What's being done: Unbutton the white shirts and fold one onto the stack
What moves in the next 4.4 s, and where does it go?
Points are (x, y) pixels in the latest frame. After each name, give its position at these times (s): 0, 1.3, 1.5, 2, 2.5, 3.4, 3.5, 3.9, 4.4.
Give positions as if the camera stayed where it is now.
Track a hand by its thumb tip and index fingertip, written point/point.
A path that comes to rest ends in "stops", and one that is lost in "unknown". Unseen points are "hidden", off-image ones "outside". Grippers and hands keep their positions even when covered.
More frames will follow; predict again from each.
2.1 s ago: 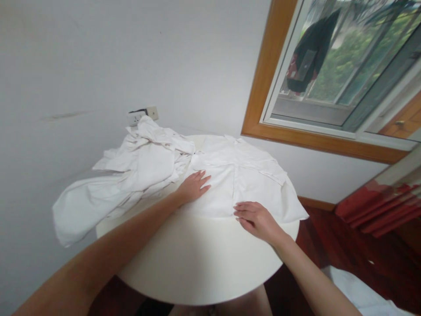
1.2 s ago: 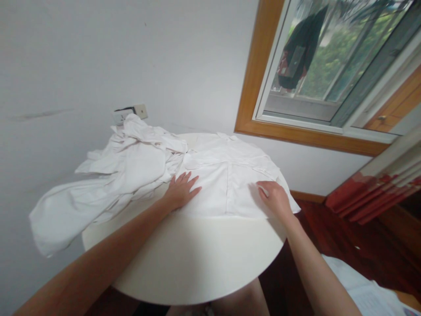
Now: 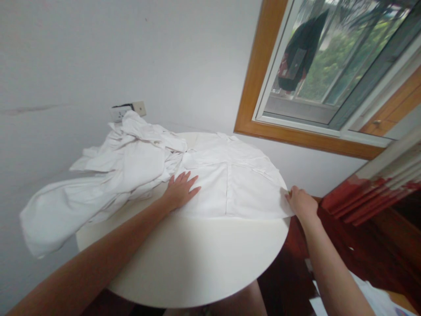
white collared shirt: (230, 178) (232, 182) (233, 181) (232, 184) (231, 184) (231, 187) (231, 188) (233, 192) (233, 199)
left hand: (199, 188)/(198, 177) (209, 192)/(210, 177) (217, 198)/(221, 185) (216, 203)/(221, 189) unknown
right hand: (287, 193)/(293, 193) (263, 200)/(264, 189) unknown

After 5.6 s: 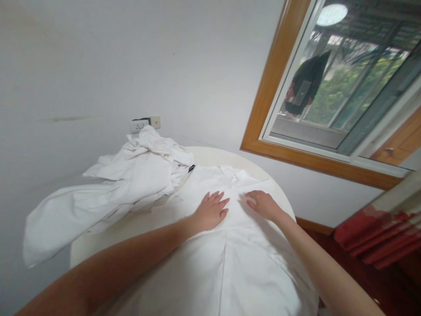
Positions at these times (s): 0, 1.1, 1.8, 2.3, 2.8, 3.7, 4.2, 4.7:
white collared shirt: (227, 237) (226, 235) (225, 233) (226, 232) (232, 220) (233, 243) (235, 255) (226, 234)
left hand: (228, 209)/(231, 199) (209, 174)/(212, 170) (210, 170)/(209, 168) (209, 166)/(213, 165) (226, 143)/(221, 142) (201, 200)/(210, 196) (193, 213)/(205, 207) (197, 195)/(206, 192)
right hand: (246, 200)/(245, 196) (263, 188)/(263, 186) (247, 174)/(252, 177) (250, 171)/(251, 171) (259, 152)/(260, 151) (267, 218)/(257, 211) (267, 234)/(255, 218) (257, 218)/(247, 207)

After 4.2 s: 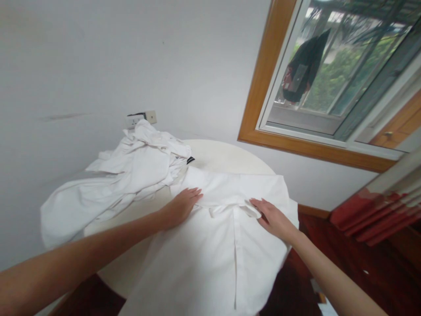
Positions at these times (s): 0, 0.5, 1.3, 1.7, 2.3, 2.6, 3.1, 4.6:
white collared shirt: (232, 235) (224, 219) (225, 217) (226, 215) (226, 220) (226, 214) (225, 206) (229, 200)
left hand: (191, 201)/(203, 196) (195, 186)/(204, 182) (193, 190)/(201, 183) (219, 172)/(222, 167) (212, 169)/(209, 162) (212, 166)/(210, 160) (211, 161)/(209, 156) (217, 182)/(218, 173)
right hand: (261, 217)/(249, 203) (252, 203)/(242, 194) (258, 185)/(246, 189) (229, 171)/(228, 166) (253, 175)/(256, 170) (255, 171)/(259, 168) (255, 166)/(259, 164) (240, 191)/(241, 179)

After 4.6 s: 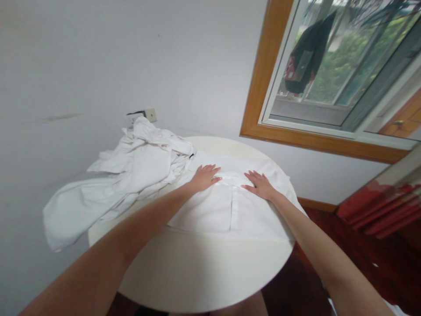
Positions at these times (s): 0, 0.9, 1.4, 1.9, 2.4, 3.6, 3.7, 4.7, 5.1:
white collared shirt: (234, 197) (232, 202) (232, 204) (232, 208) stops
left hand: (220, 178)/(221, 169) (205, 185)/(213, 179) (196, 157)/(197, 158) (207, 153)/(205, 154) (201, 149)/(200, 147) (203, 153)/(204, 149) (207, 153)/(209, 148) (219, 163)/(215, 156) (216, 161)/(211, 155)
right hand: (244, 187)/(245, 174) (269, 190)/(262, 184) (274, 166)/(278, 167) (277, 165)/(279, 166) (278, 159)/(280, 161) (275, 163)/(277, 163) (277, 159)/(280, 157) (256, 163)/(261, 161) (261, 163)/(268, 161)

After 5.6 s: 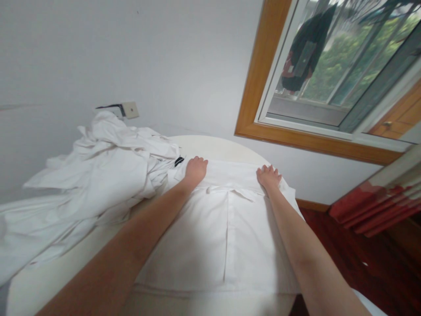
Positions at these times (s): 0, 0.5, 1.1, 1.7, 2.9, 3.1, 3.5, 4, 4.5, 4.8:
white collared shirt: (226, 221) (225, 220) (226, 229) (230, 237) (233, 183) (230, 184) (230, 183) (234, 183) (230, 183) (230, 184)
left hand: (204, 166)/(206, 165) (206, 173)/(210, 169) (199, 202)/(205, 188) (194, 278)/(208, 253) (187, 151)/(187, 150) (190, 161)/(193, 160) (189, 160)/(187, 161) (223, 173)/(227, 166) (233, 189)/(233, 179) (207, 177)/(207, 169)
right hand: (260, 170)/(264, 167) (258, 174)/(253, 172) (253, 222)/(246, 211) (259, 288)/(243, 261) (297, 172)/(293, 170) (276, 173)/(275, 173) (276, 171)/(277, 171) (276, 173)/(276, 169) (234, 182)/(237, 175) (252, 180)/(255, 174)

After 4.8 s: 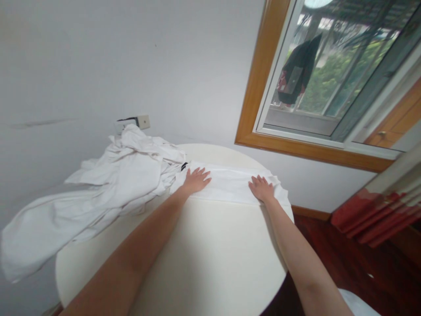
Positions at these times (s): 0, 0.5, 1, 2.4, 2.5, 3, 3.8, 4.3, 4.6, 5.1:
white collared shirt: (230, 185) (230, 184) (229, 183) (243, 177) (243, 173) (246, 166) (247, 170) stops
crumpled white shirt: (134, 169) (134, 169) (134, 169) (134, 169) (134, 169) (134, 169) (134, 169) (132, 165) (137, 164) (160, 170)
left hand: (210, 179)/(210, 173) (200, 173)/(199, 168) (223, 186)/(223, 179) (229, 176)/(230, 168) (229, 174)/(231, 165) (203, 188)/(207, 179) (169, 155)/(165, 137) (152, 147)/(149, 147) (168, 147)/(167, 147) (219, 175)/(220, 175)
right hand: (249, 183)/(252, 177) (275, 182)/(276, 177) (230, 186)/(232, 179) (245, 193)/(248, 184) (243, 188)/(247, 180) (242, 175)/(246, 170) (225, 192)/(223, 188) (226, 192)/(223, 188) (224, 192)/(221, 190) (205, 193)/(208, 178)

